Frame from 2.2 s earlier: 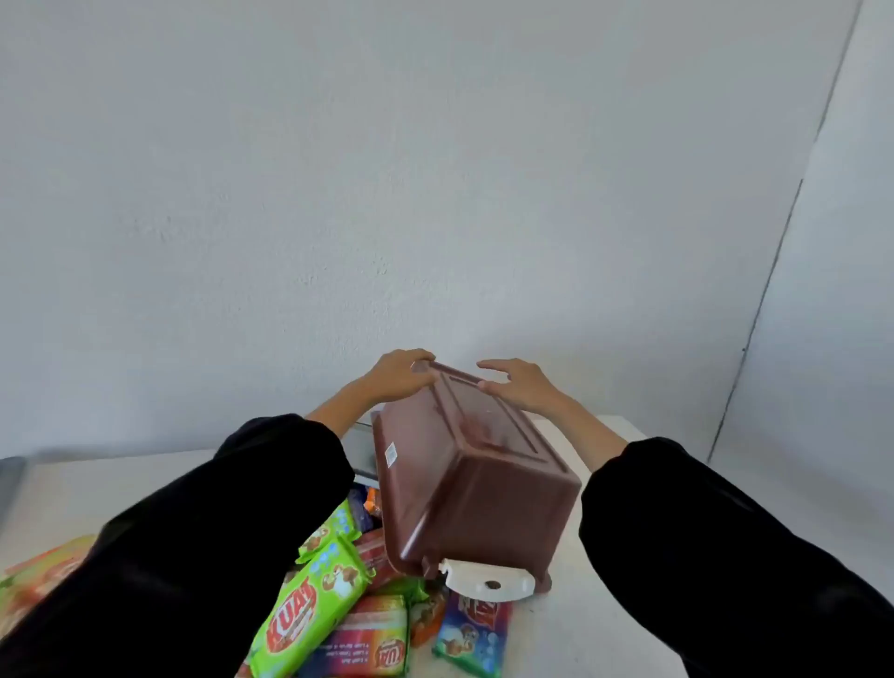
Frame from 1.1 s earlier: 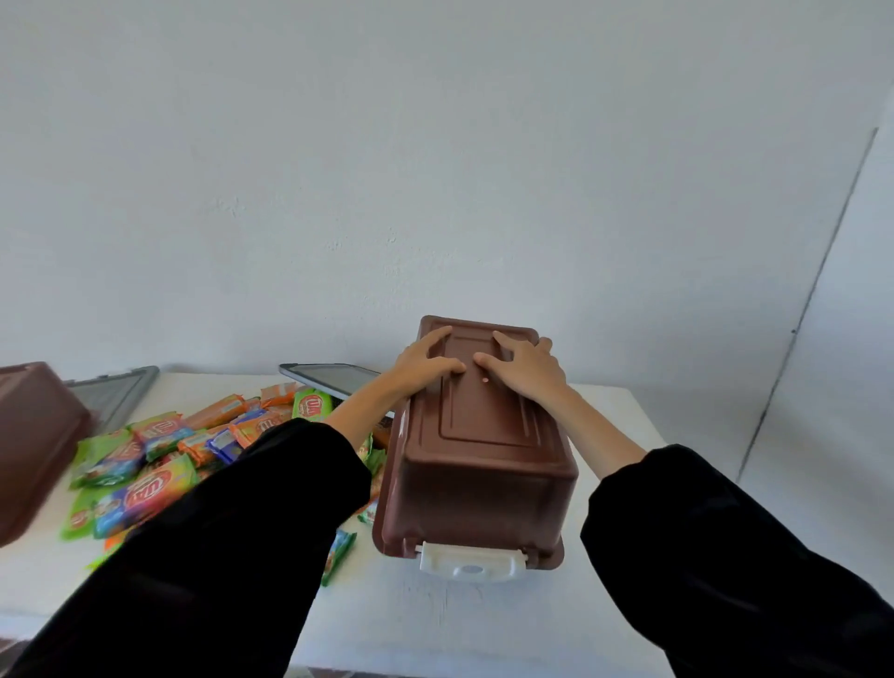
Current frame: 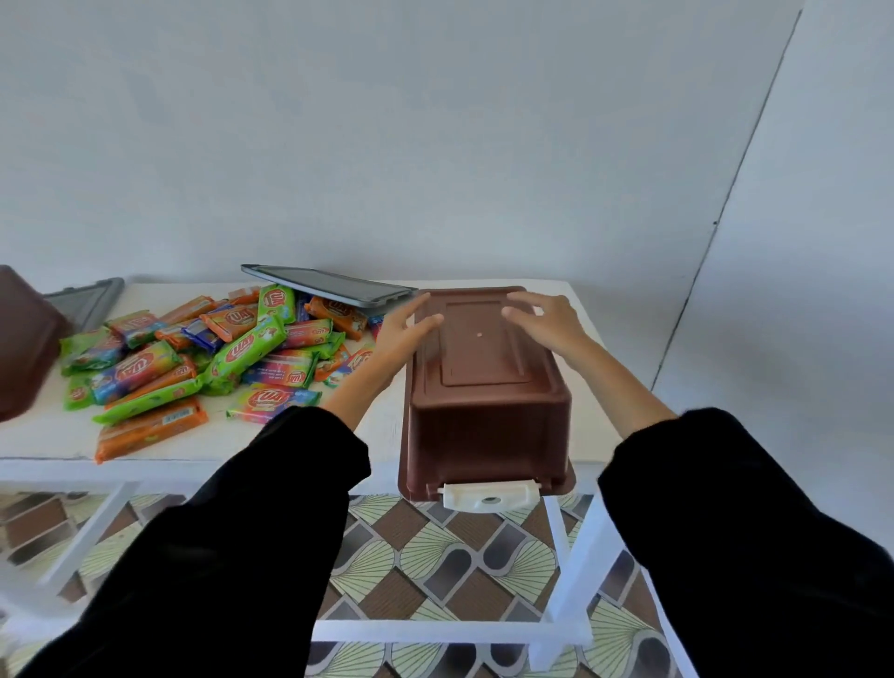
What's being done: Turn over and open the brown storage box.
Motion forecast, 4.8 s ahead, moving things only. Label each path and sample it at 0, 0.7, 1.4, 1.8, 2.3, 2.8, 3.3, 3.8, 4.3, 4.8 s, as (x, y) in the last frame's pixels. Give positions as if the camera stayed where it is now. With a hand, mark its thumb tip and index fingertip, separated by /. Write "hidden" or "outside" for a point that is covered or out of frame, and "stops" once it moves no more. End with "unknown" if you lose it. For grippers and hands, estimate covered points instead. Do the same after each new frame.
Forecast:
brown storage box: (485, 391) (489, 371) (476, 286) (495, 293) (488, 299) (482, 369) (484, 380) (496, 378) (509, 381) (489, 376)
left hand: (444, 313)/(431, 290) (486, 457)/(443, 384) (397, 170)/(408, 174) (435, 332)/(396, 279) (438, 313)/(393, 264) (441, 320)/(413, 283) (464, 370)/(452, 334) (433, 337)/(449, 316) (443, 347)/(421, 309) (404, 332)/(396, 299)
right hand: (502, 306)/(506, 291) (532, 443)/(557, 387) (556, 182)/(559, 155) (522, 318)/(580, 255) (533, 292)/(580, 234) (527, 321)/(553, 287) (511, 327)/(509, 310) (497, 363)/(500, 344) (538, 311)/(543, 285) (548, 346)/(581, 307)

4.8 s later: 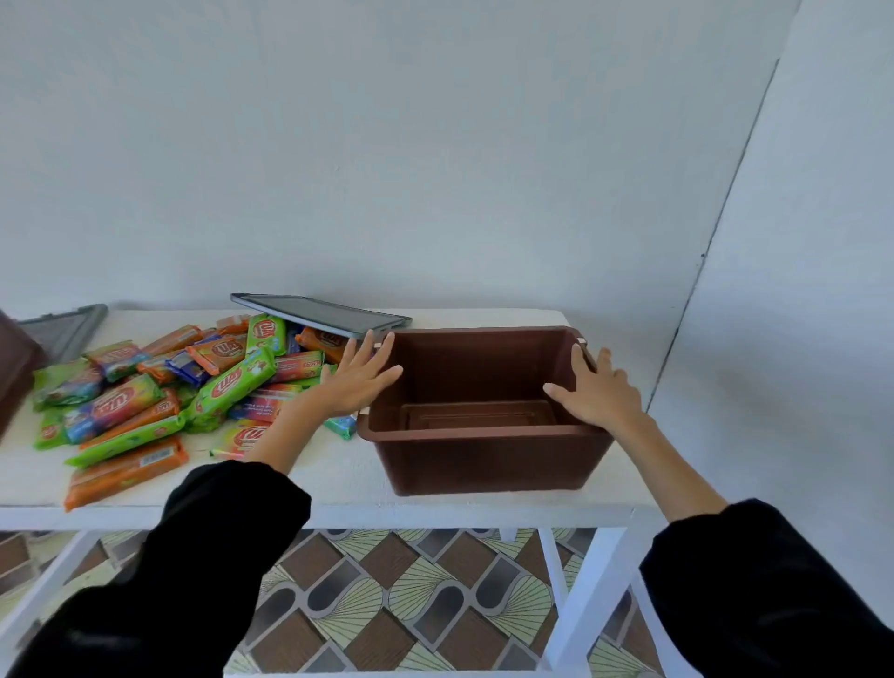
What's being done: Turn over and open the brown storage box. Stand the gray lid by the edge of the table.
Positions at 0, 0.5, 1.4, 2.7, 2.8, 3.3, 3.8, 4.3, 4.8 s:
brown storage box: (483, 408) (480, 410) (436, 409) stops
gray box lid: (321, 315) (321, 315) (321, 315) (332, 301) (337, 287) (439, 204) (477, 232) stops
left hand: (399, 368)/(391, 334) (396, 374)/(370, 342) (391, 294)/(387, 283) (313, 306)/(264, 294) (313, 294)/(263, 280) (422, 250)/(387, 196) (458, 286)/(441, 226) (455, 287)/(437, 232) (453, 291)/(439, 239)
right hand: (547, 382)/(578, 342) (560, 382)/(573, 345) (491, 297)/(489, 268) (345, 311)/(343, 302) (350, 298)/(346, 287) (449, 238)/(467, 195) (491, 280)/(514, 236) (490, 282)/(508, 242) (493, 282)/(508, 244)

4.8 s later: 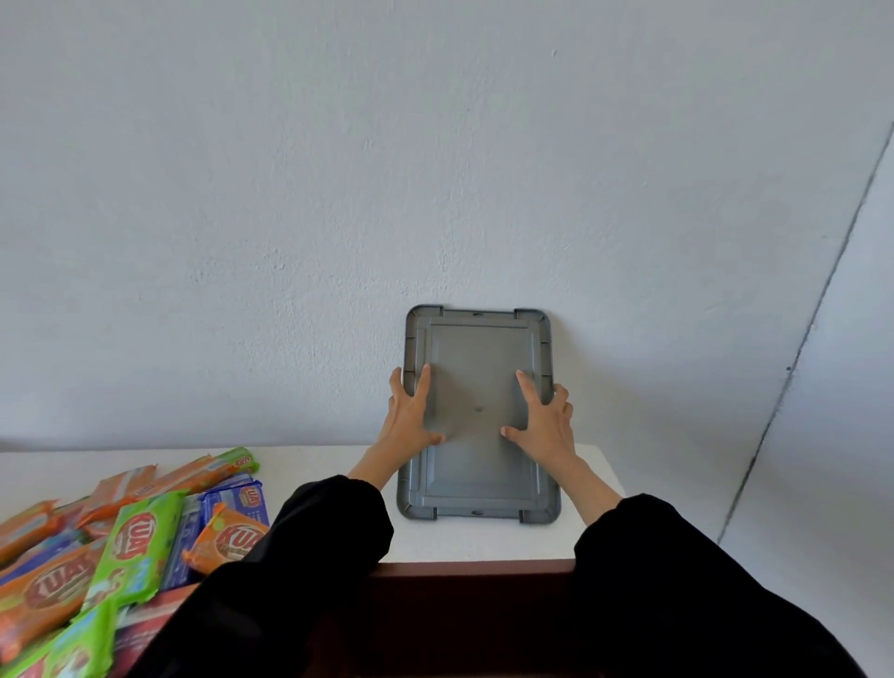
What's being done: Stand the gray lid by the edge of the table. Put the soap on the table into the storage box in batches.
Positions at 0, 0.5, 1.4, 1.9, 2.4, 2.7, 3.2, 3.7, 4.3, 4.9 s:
gray box lid: (478, 412) (469, 377) stops
green soap packet: (63, 651) (63, 651) (63, 651) (63, 651) (54, 674) outside outside (118, 549) (326, 615) outside
green soap packet: (136, 545) (136, 545) (136, 545) (136, 545) (133, 551) (144, 549) (151, 543) (272, 459) (515, 608) outside
left hand: (445, 438)/(424, 362) (438, 415)/(416, 339) (280, 389)/(276, 361) outside outside/(36, 641) outside/(8, 649) outside/(28, 630) (140, 592)/(135, 494) outside/(377, 559) outside/(464, 645)
right hand: (504, 426)/(523, 368) (502, 400)/(518, 343) (334, 404)/(341, 349) (23, 628)/(24, 545) (130, 562)/(98, 550) (175, 579)/(110, 548) (174, 564)/(112, 534) (253, 499)/(234, 437) (464, 668)/(455, 530) outside/(517, 654)

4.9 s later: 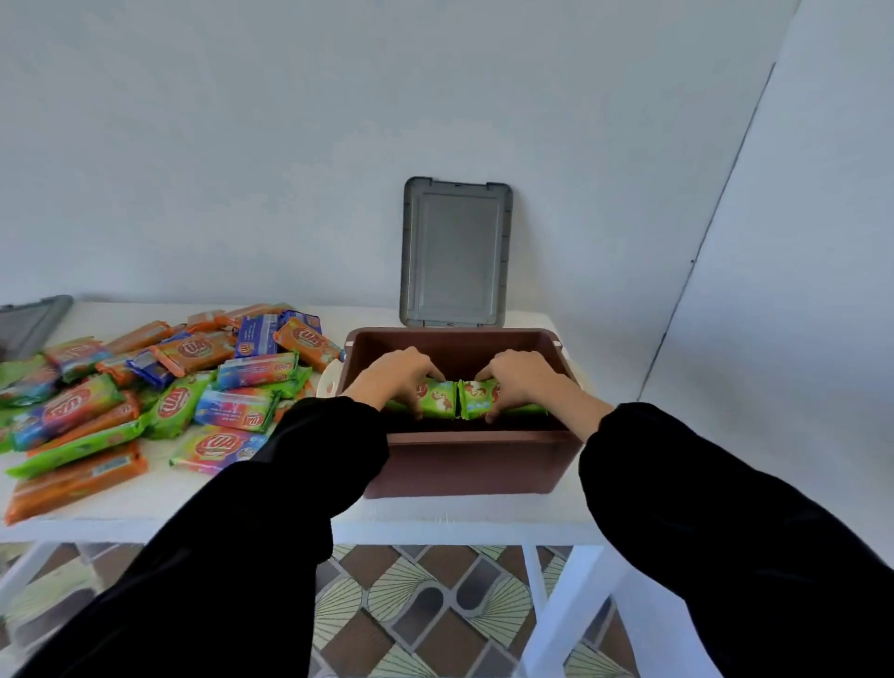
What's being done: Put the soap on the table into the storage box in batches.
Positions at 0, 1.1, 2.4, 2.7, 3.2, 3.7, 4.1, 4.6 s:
green soap packet: (80, 446) (80, 446) (90, 452) (95, 448) (110, 386) (356, 348) (419, 411) (417, 408)
rainbow soap packet: (217, 450) (217, 450) (212, 461) (215, 461) (219, 359) (450, 344) (501, 400) (498, 408)
left hand: (421, 418)/(444, 373) (439, 387)/(438, 363) (118, 457)/(113, 411) (120, 453)/(120, 418) (132, 395)/(128, 357) (370, 365)/(386, 332) (434, 420)/(451, 393) (408, 422)/(446, 386)
right hand: (482, 423)/(473, 374) (458, 399)/(466, 371) (202, 483)/(180, 445) (209, 484)/(191, 439) (206, 378)/(206, 335) (432, 357)/(419, 318) (494, 416)/(470, 379) (496, 415)/(469, 384)

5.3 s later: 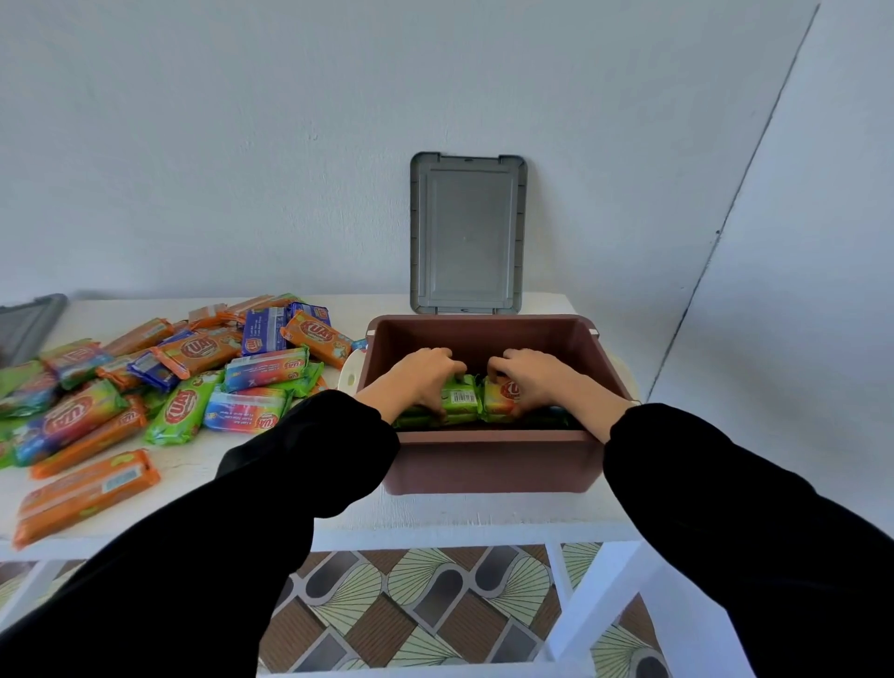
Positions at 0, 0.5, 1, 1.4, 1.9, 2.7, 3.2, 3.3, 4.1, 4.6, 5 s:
orange soap packet: (87, 496) (87, 496) (87, 496) (87, 496) (113, 498) (111, 487) (237, 354) (307, 341) (445, 391) stops
rainbow soap packet: (244, 410) (244, 410) (244, 410) (244, 410) (239, 419) (233, 423) (366, 318) (425, 322) (524, 387) stops
left hand: (448, 415)/(465, 367) (441, 352)/(438, 332) (141, 375)/(149, 364) (129, 484)/(124, 448) (158, 491)/(156, 455) (152, 475)/(147, 438) (268, 362)/(271, 320) (334, 353)/(338, 312) (444, 413)/(475, 371) (436, 401)/(480, 362) (423, 414)/(477, 357)
right hand: (510, 415)/(492, 370) (469, 367)/(474, 347) (208, 369)/(205, 337) (211, 445)/(198, 405) (240, 434)/(219, 418) (208, 448)/(209, 403) (351, 335)/(336, 292) (415, 342)/(393, 300) (517, 412)/(498, 362) (527, 402)/(498, 354) (529, 407)/(497, 351)

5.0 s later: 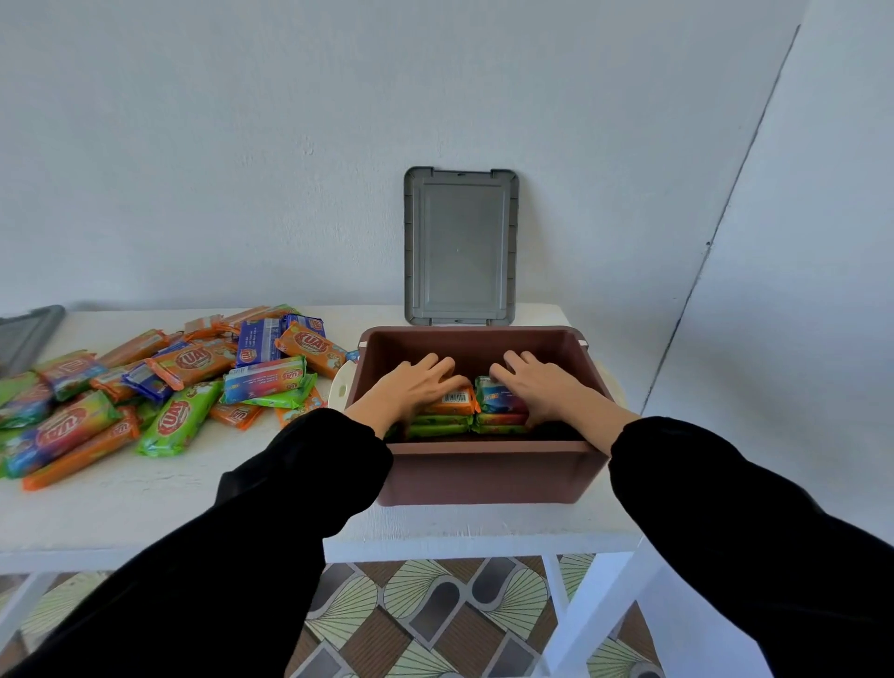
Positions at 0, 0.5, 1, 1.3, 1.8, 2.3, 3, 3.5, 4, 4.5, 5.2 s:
green soap packet: (179, 418) (179, 418) (179, 418) (179, 418) (193, 411) (197, 426) (409, 340) (431, 388) stops
rainbow soap packet: (264, 380) (264, 380) (264, 380) (264, 380) (262, 381) (271, 368) (501, 320) (517, 390) (517, 388) (517, 383) hidden
left hand: (414, 425)/(468, 367) (441, 418)/(470, 370) (346, 313)/(349, 302) (215, 353)/(213, 340) (206, 421)/(180, 375) (216, 424)/(197, 392) (413, 361)/(440, 318) (429, 407)/(470, 378) (437, 408)/(475, 374) (449, 359)/(463, 340) (214, 329)/(212, 309)
right hand: (519, 417)/(488, 362) (496, 412)/(491, 370) (392, 323)/(390, 295) (265, 337)/(252, 306) (256, 402)/(221, 371) (263, 388)/(233, 359) (486, 338)/(456, 296) (508, 404)/(470, 359) (498, 402)/(475, 356) (479, 361)/(467, 331) (266, 327)/(249, 303)

